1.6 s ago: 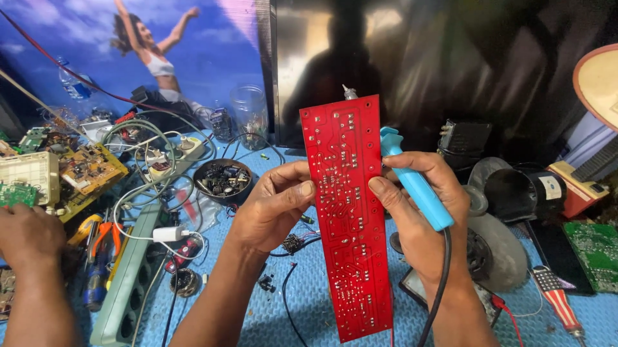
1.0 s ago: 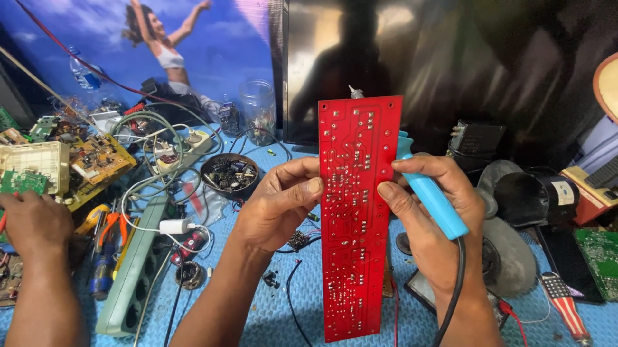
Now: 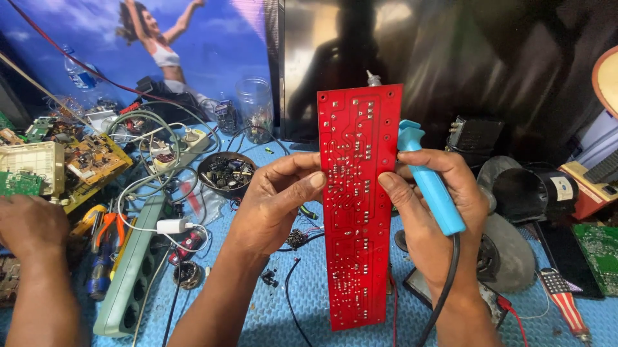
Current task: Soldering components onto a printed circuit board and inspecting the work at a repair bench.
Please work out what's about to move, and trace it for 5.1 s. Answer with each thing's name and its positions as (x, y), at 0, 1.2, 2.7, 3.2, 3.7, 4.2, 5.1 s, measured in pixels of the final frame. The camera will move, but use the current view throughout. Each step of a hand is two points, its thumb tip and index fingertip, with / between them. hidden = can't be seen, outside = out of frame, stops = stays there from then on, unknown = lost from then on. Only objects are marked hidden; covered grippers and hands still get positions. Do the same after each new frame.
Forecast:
long red circuit board: (357, 210) (325, 170) stops
blue-handled soldering iron: (413, 152) (407, 191) (377, 205) (376, 209) stops
left hand: (321, 178)/(332, 163) (289, 154)/(291, 145) (287, 155)/(290, 144) (286, 155)/(290, 144) (287, 156)/(289, 146) stops
right hand: (385, 180)/(405, 162) (415, 210)/(411, 190) (383, 226)/(383, 206) (382, 228)/(379, 212) (383, 230)/(380, 212) (384, 230)/(377, 218) (387, 231)/(384, 218)

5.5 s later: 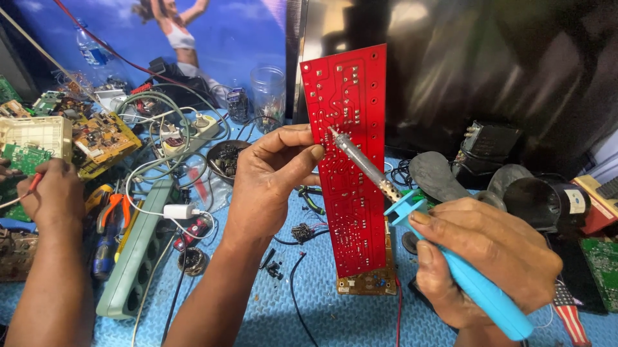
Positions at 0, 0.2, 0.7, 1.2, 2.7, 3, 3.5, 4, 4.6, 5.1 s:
long red circuit board: (351, 166) (351, 166) (351, 157) (390, 152) (336, 141) stops
blue-handled soldering iron: (414, 214) (412, 213) (505, 186) (522, 137) (524, 142) stops
left hand: (318, 151)/(321, 142) (318, 150)/(321, 141) (323, 153)/(320, 144) (357, 172)/(354, 175) (383, 195)/(373, 196) (382, 198)/(372, 203) (383, 201)/(375, 204) (382, 198)/(374, 204) (377, 195)/(368, 207) (376, 197)/(356, 214)
right hand: (425, 236)/(417, 222) (421, 235)/(415, 223) (516, 228)/(533, 197) (518, 176)/(526, 132) (489, 182)/(527, 148) stops

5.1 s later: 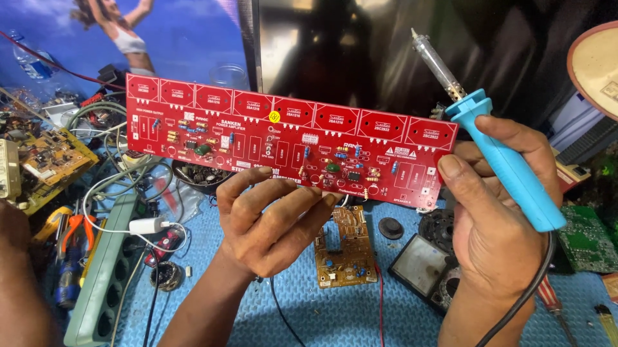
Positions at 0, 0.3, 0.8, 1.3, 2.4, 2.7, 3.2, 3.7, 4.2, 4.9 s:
long red circuit board: (286, 141) (288, 142) (299, 148) (322, 147) stops
blue-handled soldering iron: (476, 120) (478, 120) (484, 119) (519, 112) (521, 105) stops
left hand: (336, 191)/(315, 211) (338, 192)/(321, 202) (347, 192)/(326, 195) (347, 183)/(318, 169) (334, 179)/(302, 134) (334, 175)/(306, 141) (333, 177)/(310, 142) (335, 176)/(307, 146) (334, 178)/(309, 146) (333, 178)/(305, 150)
right hand: (447, 161)/(481, 126) (453, 160)/(483, 126) (463, 159)/(492, 126) (498, 150)/(529, 118) (493, 136)/(526, 107) (498, 137)/(532, 108) stops

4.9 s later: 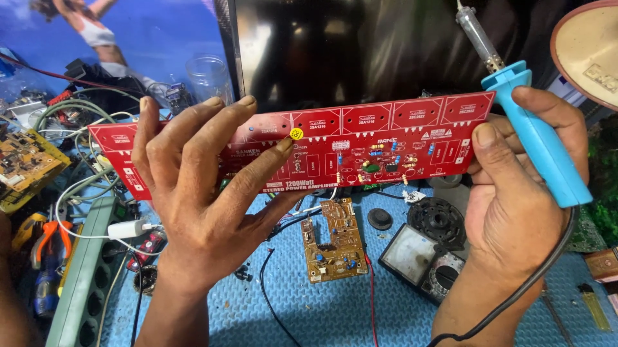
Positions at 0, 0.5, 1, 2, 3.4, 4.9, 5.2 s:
right hand: (485, 128)/(519, 97) (484, 127)/(516, 97) (486, 127)/(518, 95) (477, 125)/(508, 94) stops

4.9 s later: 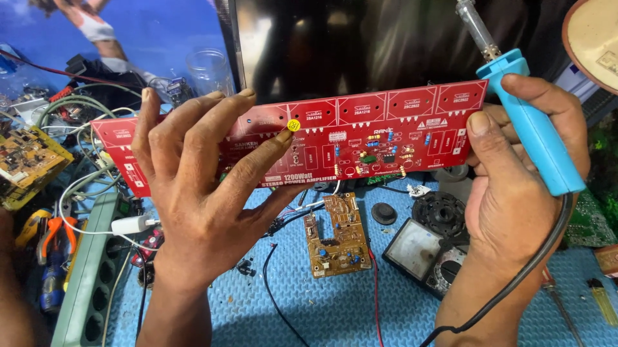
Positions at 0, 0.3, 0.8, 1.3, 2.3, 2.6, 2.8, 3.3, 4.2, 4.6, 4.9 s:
long red circuit board: (296, 142) (300, 142) (300, 140) (299, 141) (344, 160) (347, 165) (342, 168) (337, 171) stops
blue-handled soldering iron: (509, 78) (507, 80) (507, 79) (504, 81) (516, 79) (505, 75) (527, 85) (518, 84) (505, 85) stops
left hand: (310, 168)/(281, 137) (313, 173)/(285, 141) (310, 172)/(289, 146) (314, 173)/(272, 154) (296, 304)/(316, 289) outside outside (204, 273)/(200, 263) (318, 189)/(305, 180) (319, 188)/(310, 184) (319, 186)/(307, 185)
right hand: (480, 115)/(510, 84) (476, 114)/(509, 86) (480, 114)/(511, 85) (476, 114)/(507, 87) (496, 113)/(516, 95) (497, 115)/(510, 117) (494, 118)/(533, 87) (487, 110)/(523, 91) (475, 118)/(510, 98) (479, 118)/(513, 99) (474, 116)/(511, 95)

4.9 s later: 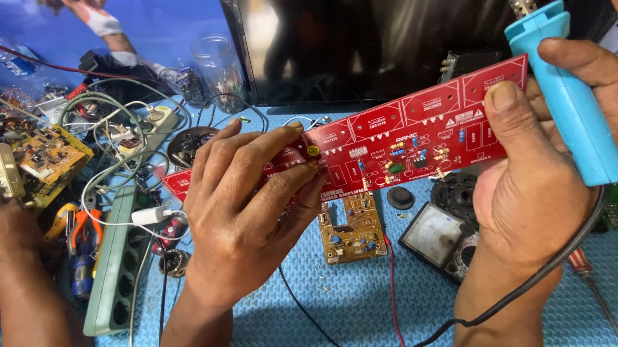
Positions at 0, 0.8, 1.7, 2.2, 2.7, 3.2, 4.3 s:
long red circuit board: (342, 152) (353, 141) (394, 116) (389, 110) (386, 110) (384, 113) (387, 109)
blue-handled soldering iron: (542, 39) (565, 28) (578, 22) (585, 19) (574, 17) (577, 21) hidden
left hand: (324, 170)/(310, 169) (272, 164)/(274, 166) (94, 143)/(63, 93) (216, 150)/(206, 73) (242, 151)/(207, 71) (252, 152)/(208, 76) (238, 157)/(210, 80)
right hand: (502, 82)/(549, 53) (523, 73)/(572, 40) (561, 76)/(575, 59) (567, 61)/(584, 49) (562, 64)/(574, 69) (566, 62)/(582, 58) (558, 71)/(567, 55)

